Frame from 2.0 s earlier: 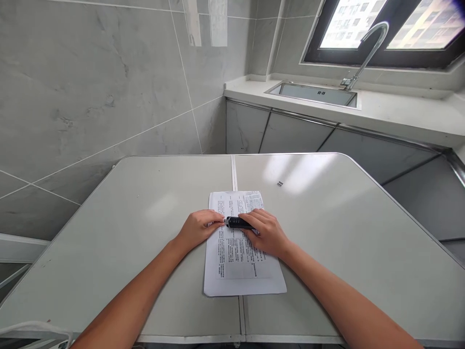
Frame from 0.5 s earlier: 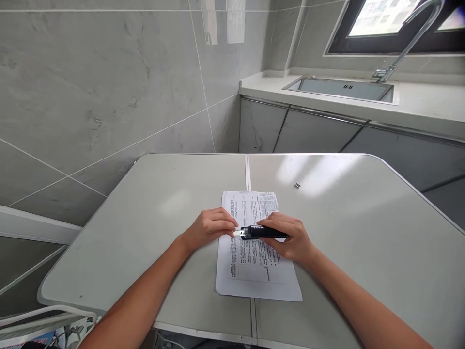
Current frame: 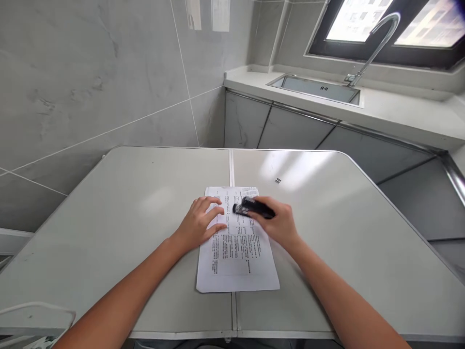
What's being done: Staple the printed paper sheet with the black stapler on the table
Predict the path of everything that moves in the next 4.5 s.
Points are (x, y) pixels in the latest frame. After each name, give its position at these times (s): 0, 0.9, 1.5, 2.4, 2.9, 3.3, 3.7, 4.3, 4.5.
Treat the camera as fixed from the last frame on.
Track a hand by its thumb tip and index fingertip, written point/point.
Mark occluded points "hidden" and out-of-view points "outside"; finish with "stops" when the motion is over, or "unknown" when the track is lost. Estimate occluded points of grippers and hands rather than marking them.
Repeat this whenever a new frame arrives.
black stapler with orange button: (254, 208) (260, 205) (253, 202) (248, 204) (248, 205) (247, 206) (265, 210) (193, 244) (201, 241)
left hand: (226, 227)/(224, 217) (229, 244)/(237, 222) (229, 245)/(236, 225) (230, 245)/(236, 225) (230, 245)/(235, 225) (230, 245)/(235, 225) (228, 243)/(234, 225) (186, 195)/(190, 188) (180, 194)/(180, 186)
right hand: (251, 211)/(253, 202) (263, 213)/(257, 201) (262, 210)/(253, 202) (261, 210)/(254, 203) (262, 210)/(253, 205) (261, 211)/(252, 208) (273, 211)/(269, 207) (229, 223)/(229, 219) (233, 227)/(237, 224)

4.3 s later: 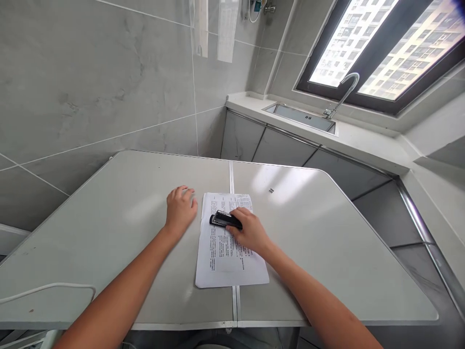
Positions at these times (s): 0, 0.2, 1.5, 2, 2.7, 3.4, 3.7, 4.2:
black stapler with orange button: (227, 221) (230, 222) (188, 233) stops
printed paper sheets: (230, 239) (235, 241) (274, 241) (273, 242) (269, 255) (270, 256) (269, 261) (262, 262)
left hand: (193, 198)/(196, 192) (186, 197)/(186, 190) stops
right hand: (232, 224)/(231, 221) (235, 229)/(238, 226) (290, 201)/(292, 205) (290, 201)/(292, 206) (250, 220)/(240, 209) (256, 217)/(249, 213) (251, 222)/(244, 219) (236, 229)/(225, 217)

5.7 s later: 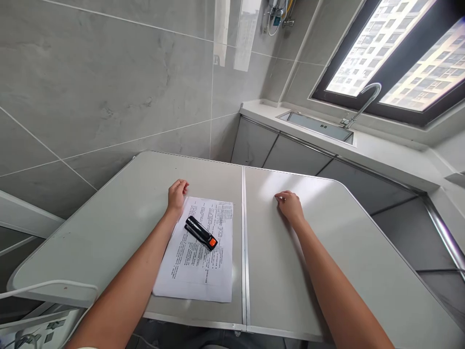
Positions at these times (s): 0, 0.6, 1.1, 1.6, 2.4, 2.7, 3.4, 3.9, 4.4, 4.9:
printed paper sheets: (199, 247) (199, 247) (199, 247) (199, 247) (199, 247) (199, 247) (199, 247) (203, 247) (210, 248) (240, 243)
short strip of staples: (277, 197) (205, 183) stops
left hand: (185, 183)/(188, 186) (187, 184)/(188, 189) (189, 184)/(190, 190) (195, 188)/(196, 194) (211, 200)/(210, 200) (210, 199)/(210, 202) (210, 198)/(211, 202) (207, 195)/(208, 199) (208, 193)/(208, 195) (208, 196)/(209, 199)
right hand: (280, 198)/(274, 197) (205, 184)/(202, 182) (246, 184)/(245, 189) (294, 208)/(294, 212) (272, 209)/(277, 215) (273, 209)/(278, 215) (270, 209)/(275, 216) (228, 233)/(229, 228) (237, 241)/(226, 240) (262, 236)/(252, 236)

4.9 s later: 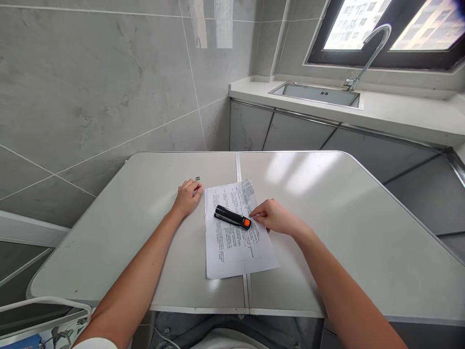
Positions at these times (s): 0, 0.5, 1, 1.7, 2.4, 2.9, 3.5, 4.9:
black stapler with orange button: (232, 217) (232, 217) (243, 213) (236, 208) (239, 208) (237, 208) (239, 208) (234, 217)
printed paper sheets: (237, 231) (249, 230) stops
left hand: (201, 188)/(202, 192) (220, 214)/(221, 209) (225, 218)/(225, 209) (225, 221)/(223, 209) (224, 216)/(220, 210) (225, 217)/(220, 212) (225, 218)/(221, 213) (198, 190)/(211, 186)
right hand: (258, 221)/(249, 223) (267, 219)/(268, 227) (247, 220)/(243, 213) (240, 211)/(231, 201) (258, 196)/(262, 211) (257, 204)/(270, 214) (256, 206)/(268, 218) (240, 228)/(232, 230)

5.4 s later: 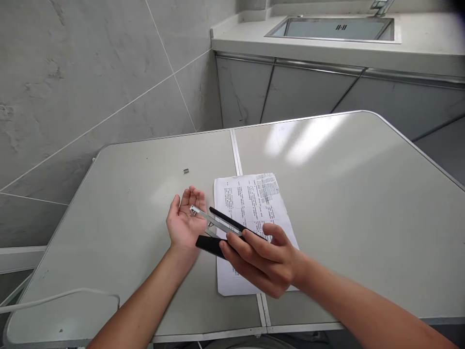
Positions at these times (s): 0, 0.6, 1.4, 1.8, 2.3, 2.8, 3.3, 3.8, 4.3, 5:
black stapler with orange button: (227, 235) (236, 235) (248, 226) (242, 228) (251, 225) stops
short strip of staples: (193, 210) (190, 201) (206, 198) (223, 231) (227, 244) (232, 260) (278, 200) (309, 160) (286, 171) (287, 162)
left hand: (180, 195)/(185, 193) (190, 205)/(181, 196) (209, 201)/(195, 198) (228, 236)/(202, 222) (235, 270)/(211, 251) (240, 273)/(219, 256) (229, 245)/(220, 243) (200, 195)/(197, 202) (200, 195)/(197, 207) (210, 196)/(206, 211)
right hand: (234, 257)/(228, 258) (249, 233)/(245, 234) (261, 228)/(262, 225) (240, 242)/(239, 240) (239, 260)/(239, 270) (239, 268)/(236, 276) (250, 251)/(244, 265) (307, 163)/(309, 166) (288, 173)/(287, 173) (293, 166)/(302, 181)

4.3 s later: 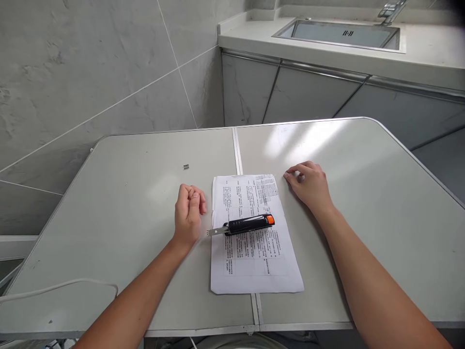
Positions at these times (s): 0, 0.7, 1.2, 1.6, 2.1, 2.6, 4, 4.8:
black stapler with orange button: (248, 225) (248, 225) (248, 225) (248, 225) (248, 225) (248, 225) (253, 195) (250, 202)
short strip of staples: (186, 167) (186, 167) (186, 167) (186, 167) (186, 164) (191, 182) hidden hidden
left hand: (199, 191)/(196, 203) (209, 194)/(204, 208) (205, 192)/(200, 210) (191, 184)/(194, 175) (190, 184)/(191, 164) (191, 182)/(195, 182) (222, 202)/(224, 198) (229, 205)/(231, 200)
right hand: (288, 175)/(286, 174) (294, 168)/(302, 183) (275, 185)/(296, 205) (281, 178)/(299, 200) (278, 180)/(297, 200) (284, 178)/(300, 200) (260, 199)/(253, 193) (253, 205)/(250, 200)

